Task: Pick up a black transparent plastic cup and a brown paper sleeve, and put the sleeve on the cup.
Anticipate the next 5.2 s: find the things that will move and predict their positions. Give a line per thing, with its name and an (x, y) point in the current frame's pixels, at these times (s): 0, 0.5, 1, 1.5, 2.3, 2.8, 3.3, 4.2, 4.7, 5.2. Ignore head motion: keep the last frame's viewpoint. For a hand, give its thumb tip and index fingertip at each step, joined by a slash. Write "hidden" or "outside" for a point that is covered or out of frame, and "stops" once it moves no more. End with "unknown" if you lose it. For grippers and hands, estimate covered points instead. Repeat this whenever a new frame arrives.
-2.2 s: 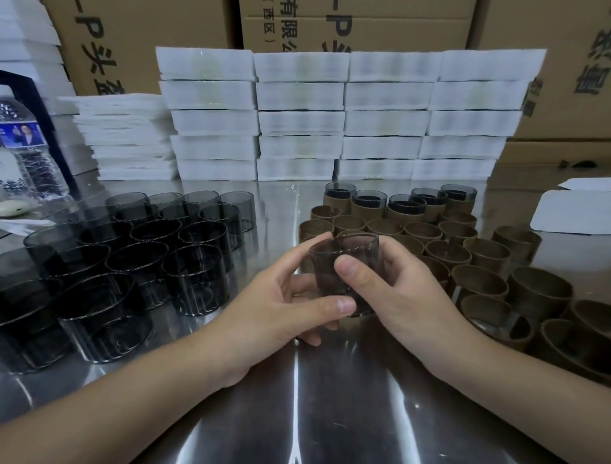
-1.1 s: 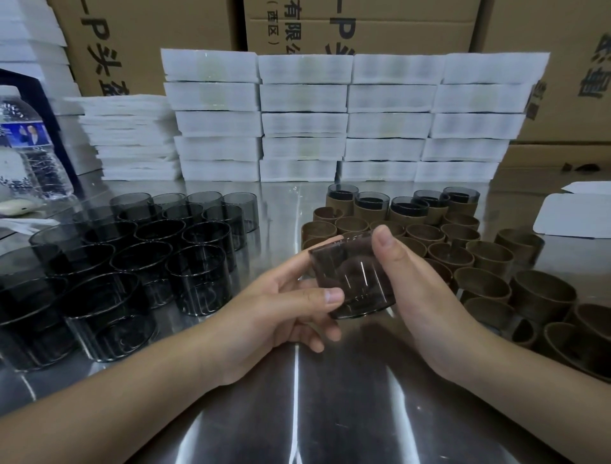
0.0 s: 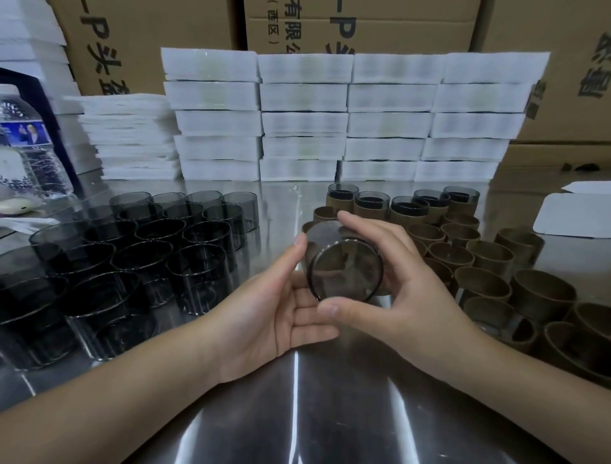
black transparent plastic cup: (344, 262) (350, 269) (361, 277) (360, 279) (354, 281) (355, 281) (347, 293) (316, 265) (295, 247) (304, 254)
brown paper sleeve: (327, 213) (327, 213) (327, 213) (327, 213) (327, 213) (327, 213) (327, 213) (327, 213) (323, 212) (322, 193)
left hand: (309, 238)/(362, 271) (316, 240)/(362, 292) (331, 246)/(375, 311) (333, 250)/(376, 316) (333, 250)/(376, 310) (337, 246)/(376, 311) (346, 271)/(357, 253) (313, 264)/(328, 240) (290, 249)/(299, 236) (305, 247)/(321, 228)
right hand: (322, 315)/(333, 215) (325, 313)/(334, 221) (336, 297)/(333, 244) (348, 270)/(335, 244) (366, 244)/(336, 242) (376, 228)/(336, 239) (368, 246)/(323, 250) (339, 219)/(346, 253) (323, 205)/(332, 201) (339, 179)/(337, 199)

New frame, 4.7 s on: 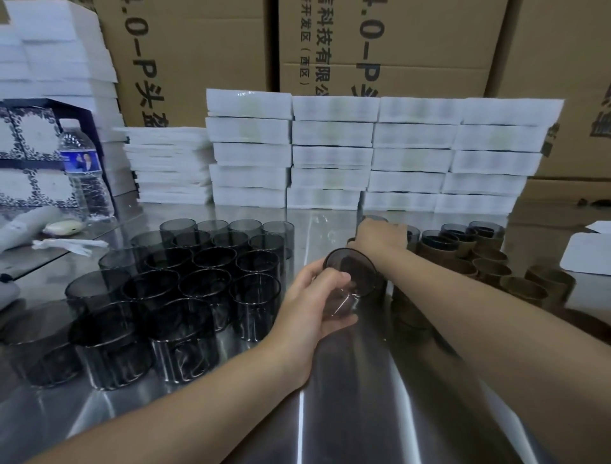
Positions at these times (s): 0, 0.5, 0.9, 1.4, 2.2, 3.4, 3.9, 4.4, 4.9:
black transparent plastic cup: (349, 281) (362, 289) (361, 290) (359, 288) (373, 294) (374, 294) (384, 298) (393, 300) (395, 300)
brown paper sleeve: (355, 243) (371, 231) (431, 263) (408, 256) (388, 273) (374, 288) (387, 288) (395, 291) (396, 292)
left hand: (348, 284)/(351, 271) (364, 283)/(376, 265) (356, 279)/(373, 268) (351, 273)/(369, 262) (376, 282)/(386, 274) (372, 307)/(375, 265) (376, 293)/(385, 265) (393, 288)/(405, 275) (391, 289)/(405, 274)
right hand: (357, 236)/(364, 232) (387, 219)/(385, 237) (436, 239)/(413, 282) (415, 261)/(402, 258) (392, 303)/(387, 291) (396, 284)/(391, 273) (409, 262)/(370, 279) (421, 258)/(384, 302) (412, 258)/(386, 309)

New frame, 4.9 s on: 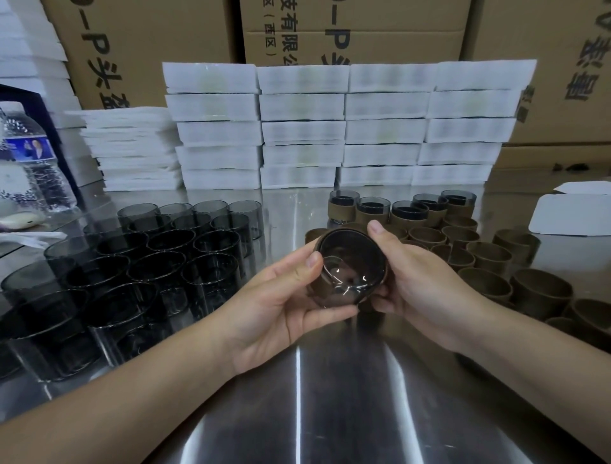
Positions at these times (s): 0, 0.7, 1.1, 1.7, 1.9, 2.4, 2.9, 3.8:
black transparent plastic cup: (347, 269) (350, 270) (351, 273) (342, 256) (344, 264) (352, 266) stops
brown paper sleeve: (350, 261) (351, 266) (351, 273) (342, 261) (344, 269) (352, 274) stops
left hand: (331, 255)/(358, 242) (330, 262)/(358, 241) (331, 274)/(355, 247) (313, 231)/(345, 237) (317, 241)/(349, 248) (321, 254)/(351, 256) stops
right hand: (364, 224)/(346, 280) (362, 227)/(346, 269) (363, 230)/(336, 266) (364, 219)/(349, 265) (367, 224)/(373, 276) (372, 229)/(352, 273) (372, 225)/(348, 273) (372, 223)/(365, 282)

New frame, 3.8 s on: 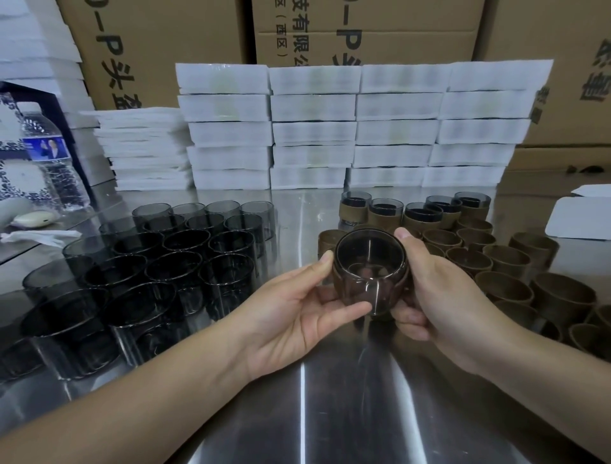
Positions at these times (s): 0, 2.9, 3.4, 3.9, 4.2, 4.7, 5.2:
black transparent plastic cup: (369, 271) hidden (354, 214) stops
brown paper sleeve: (369, 278) hidden (353, 219) stops
black transparent plastic cup: (229, 285) hidden (346, 260) (351, 263) (351, 263) (348, 264) (364, 266)

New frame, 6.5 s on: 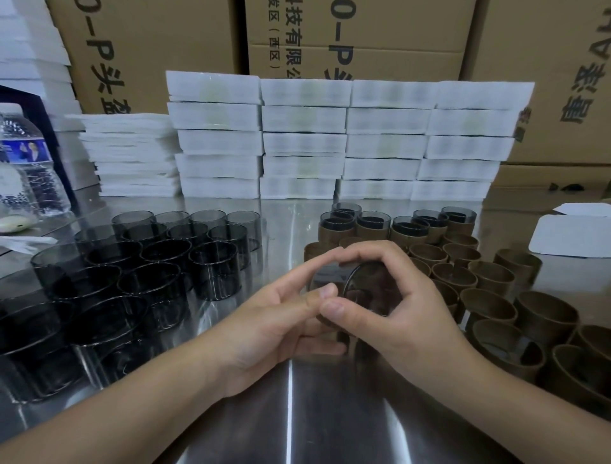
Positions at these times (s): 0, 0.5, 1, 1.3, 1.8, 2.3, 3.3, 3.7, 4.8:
black transparent plastic cup: (355, 292) (354, 302) (346, 291) (334, 280) (323, 269) (325, 272) (353, 290) (353, 284) (344, 277)
left hand: (350, 302)/(356, 252) (350, 310)/(356, 254) (317, 285)/(350, 253) (306, 266)/(341, 265) (296, 250)/(330, 259) (297, 251)/(331, 257) (327, 275)/(366, 277) (327, 275)/(355, 250) (358, 304)/(363, 261)
right hand: (324, 310)/(329, 262) (336, 276)/(324, 270) (366, 248)/(347, 261) (365, 254)/(338, 249) (347, 273)/(329, 233) (334, 302)/(325, 235) (326, 311)/(328, 261) (334, 306)/(334, 248) (346, 261)/(326, 261)

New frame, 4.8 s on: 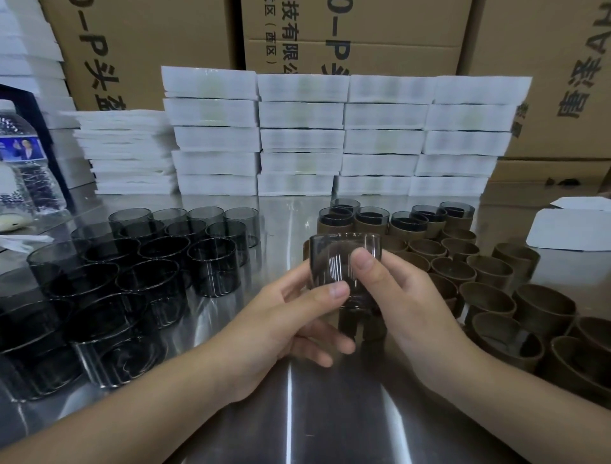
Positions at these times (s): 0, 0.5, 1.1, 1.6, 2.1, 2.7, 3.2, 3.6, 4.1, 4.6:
black transparent plastic cup: (345, 271) (343, 272) (349, 273) (347, 277) (348, 279) (350, 283) (350, 285) (325, 257) (344, 257) (359, 282)
left hand: (359, 296)/(364, 255) (364, 318)/(363, 273) (359, 320)/(364, 257) (355, 320)/(366, 272) (363, 336)/(363, 277) (358, 334)/(370, 276) (348, 332)/(361, 256) (325, 255)/(361, 262) (307, 242)/(370, 274) (329, 256)/(368, 294)
right hand: (346, 255)/(326, 255) (343, 266)/(332, 254) (346, 258)/(331, 254) (338, 268)/(338, 255) (319, 286)/(340, 252) (349, 261)/(331, 261) (361, 245)/(327, 265) (342, 280)/(342, 218) (318, 290)/(342, 209) (332, 289)/(359, 248)

